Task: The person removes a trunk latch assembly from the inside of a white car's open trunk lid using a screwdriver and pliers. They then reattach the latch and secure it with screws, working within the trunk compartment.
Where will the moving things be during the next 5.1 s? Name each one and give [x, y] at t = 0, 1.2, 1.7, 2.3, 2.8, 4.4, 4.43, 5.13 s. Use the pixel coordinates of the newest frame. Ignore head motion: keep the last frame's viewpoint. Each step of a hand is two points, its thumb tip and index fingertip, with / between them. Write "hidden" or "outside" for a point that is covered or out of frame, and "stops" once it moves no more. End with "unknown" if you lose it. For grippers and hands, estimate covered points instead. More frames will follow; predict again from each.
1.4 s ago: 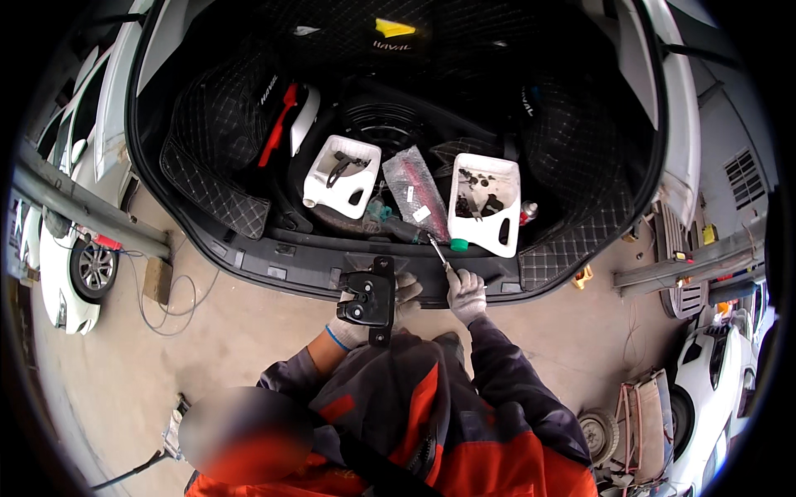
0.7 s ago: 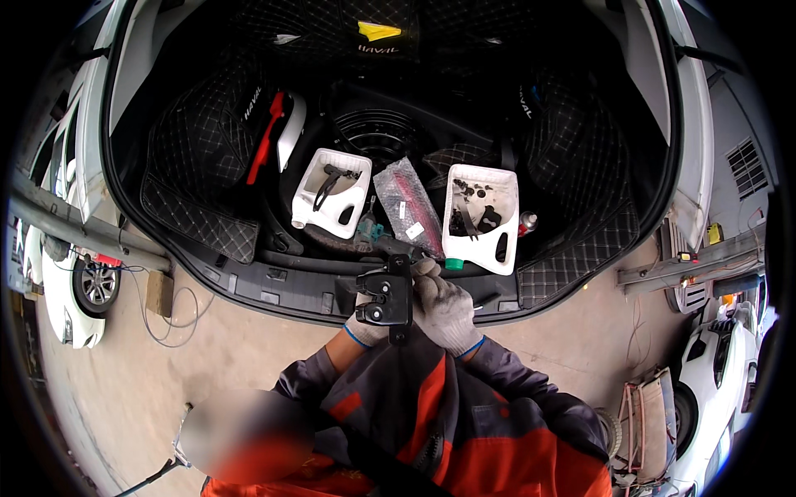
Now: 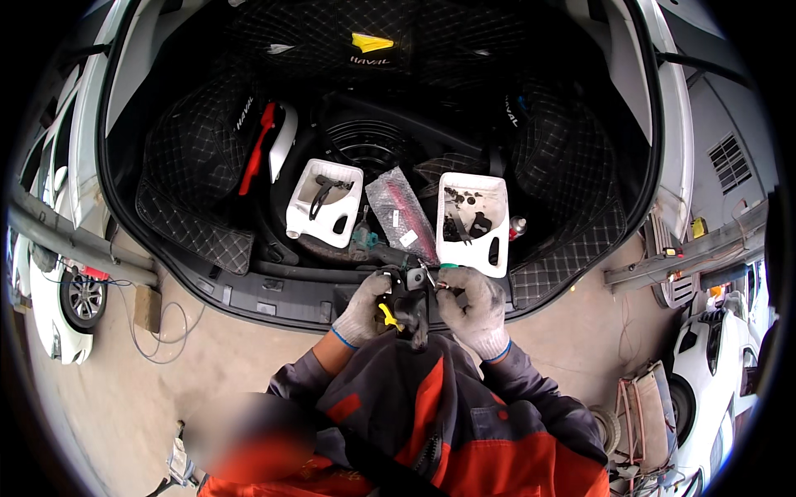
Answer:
black trunk latch with yellow lever: [407, 304] [415, 317] [413, 331] [425, 338] [402, 330] [408, 324] [406, 322] [413, 313]
ratchet wrench with long extension: [437, 285] [430, 293] [434, 298] [446, 300] [468, 304] [460, 295] [459, 292] hidden
left hand: [389, 282]/[410, 275] [400, 322]/[396, 299] [402, 337]/[397, 314] [414, 344]/[409, 323] [390, 323]/[395, 306] [405, 311]/[410, 298] [404, 310]/[410, 298] [394, 293]/[433, 290]
right hand: [445, 291]/[446, 278] [445, 310]/[444, 294] [441, 322]/[440, 308] [452, 335]/[449, 316] [437, 323]/[440, 310] [444, 318]/[447, 310] [445, 314]/[446, 307] [421, 330]/[425, 308]

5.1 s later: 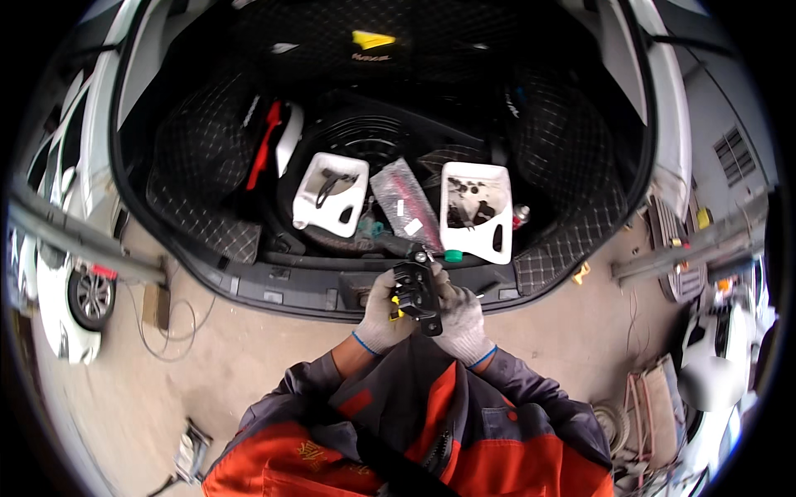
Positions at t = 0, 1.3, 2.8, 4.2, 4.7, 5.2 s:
left hand: [396, 269]/[434, 267] [384, 269]/[410, 262] [385, 276]/[408, 269] [388, 288]/[396, 279] [399, 294]/[398, 276] [400, 301]/[397, 282]
right hand: [424, 309]/[427, 287] [447, 304]/[447, 291] [456, 302]/[449, 298] [450, 315]/[441, 304] [453, 319]/[441, 306] [449, 324]/[444, 311]

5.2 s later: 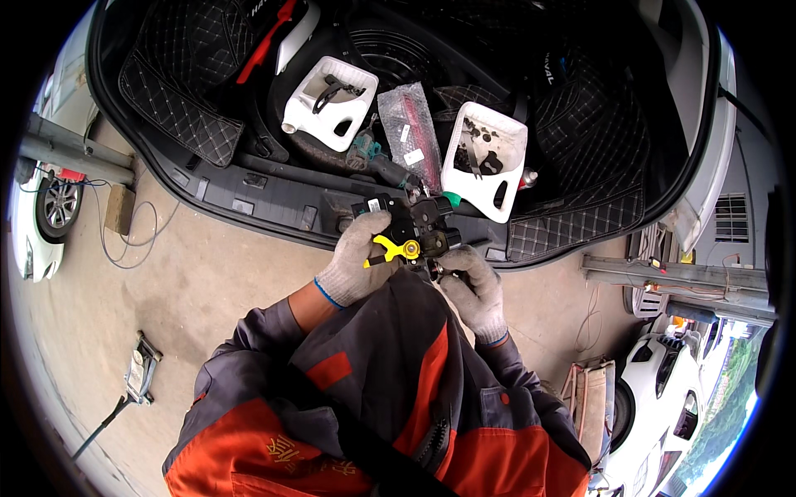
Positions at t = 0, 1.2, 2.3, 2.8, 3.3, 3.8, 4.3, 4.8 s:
black trunk latch with yellow lever: [413, 230] [420, 234] [422, 245] [423, 250] [433, 240] [380, 230] [301, 256] [308, 251]
left hand: [394, 243]/[395, 220] [396, 263]/[395, 221] [399, 264]/[399, 230] [395, 268]/[403, 234] [409, 261]/[421, 233] [359, 225]/[374, 214] [271, 254]/[285, 238] [277, 258]/[285, 236]
right hand: [443, 281]/[442, 266] [440, 278]/[441, 263] [436, 289]/[438, 271] [437, 297]/[436, 277] [443, 280]/[437, 260] [414, 262]/[402, 244] [342, 260]/[348, 250] [347, 260]/[360, 258]

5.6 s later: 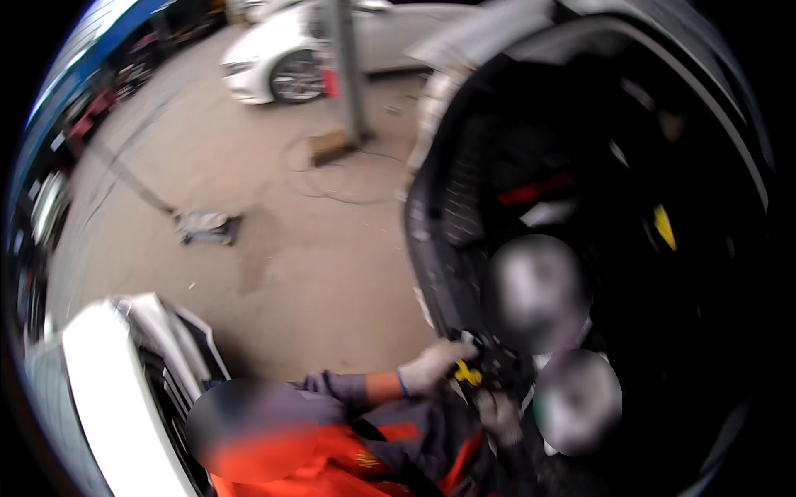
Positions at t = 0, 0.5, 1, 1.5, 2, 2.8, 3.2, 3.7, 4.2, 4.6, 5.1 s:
black trunk latch with yellow lever: [483, 369] [471, 336] [486, 354] [490, 345] [486, 353] [488, 357] [490, 361] [493, 358] [488, 356] [490, 360] [480, 365]
ratchet wrench with long extension: hidden [515, 417] [523, 414] [554, 411] [537, 436] [532, 432] [533, 434] [532, 436] [522, 436] [533, 439] [565, 431]
left hand: [475, 352]/[484, 353] [467, 321]/[488, 327] [484, 332]/[508, 344] [489, 323]/[508, 335] [474, 341]/[481, 332] [497, 339]/[505, 338] [499, 344]/[508, 341] [502, 345]/[511, 343] [495, 345]/[505, 342] [493, 346]/[504, 342] [481, 354]/[495, 351]
right hand: [481, 394]/[479, 394] [505, 432]/[521, 429] [508, 432]/[523, 416] [555, 445]/[571, 425] [539, 462]/[562, 443] [544, 460]/[547, 437] [545, 456]/[557, 433] [538, 458]/[541, 447] [535, 454]/[533, 449] [543, 461]/[543, 449] [572, 464]/[577, 445]

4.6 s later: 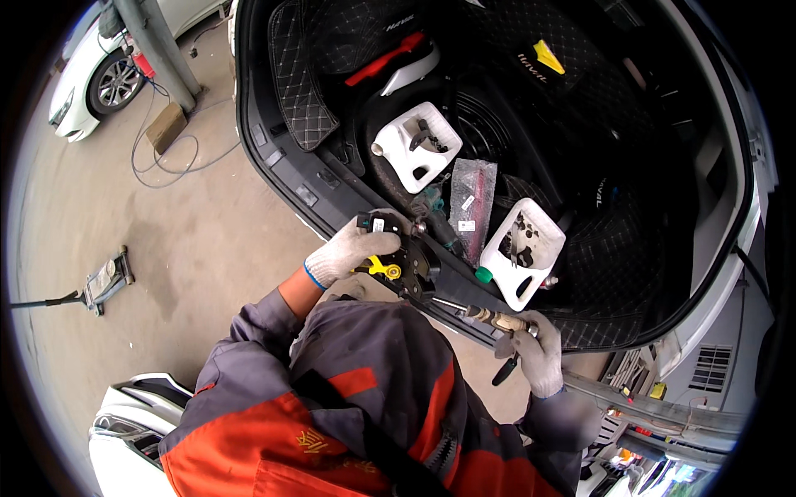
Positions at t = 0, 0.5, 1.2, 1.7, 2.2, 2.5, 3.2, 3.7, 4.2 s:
black trunk latch with yellow lever: [399, 258] [392, 269] [394, 274] [399, 266] [411, 269] [410, 268] [402, 264] [367, 226] [429, 130]
ratchet wrench with long extension: [495, 319] [526, 301] [500, 309] [496, 303] [501, 303] [506, 302] [535, 294] [466, 301] [454, 279]
left hand: [395, 242]/[406, 232] [386, 257]/[401, 245] [390, 268]/[410, 251] [394, 274]/[417, 246] [403, 273]/[433, 245] [403, 271]/[429, 242] [398, 260]/[416, 234] [354, 215]/[361, 213] [424, 113]/[415, 106]
right hand: [518, 339]/[511, 326] [552, 333]/[547, 311] [526, 334]/[535, 307] [519, 326]/[523, 305] [519, 321]/[527, 300] [522, 327]/[522, 308] [551, 311]/[544, 296] [470, 314]/[480, 303] [435, 306]/[453, 289]

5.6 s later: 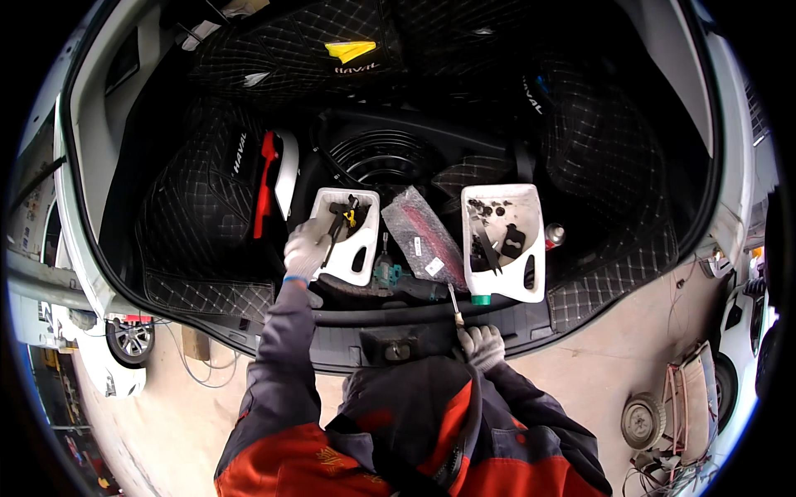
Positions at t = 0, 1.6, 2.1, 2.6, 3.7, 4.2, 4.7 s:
left hand: [325, 235]/[316, 222] [520, 347]/[510, 349] [573, 484]/[562, 480] outside [636, 450]/[639, 443] [556, 439]/[556, 431] [583, 437]/[581, 428]
right hand: [456, 348]/[461, 330] [500, 469]/[499, 447] outside/[529, 493] outside/[575, 494] [645, 442]/[637, 441] [594, 433]/[592, 434] unknown

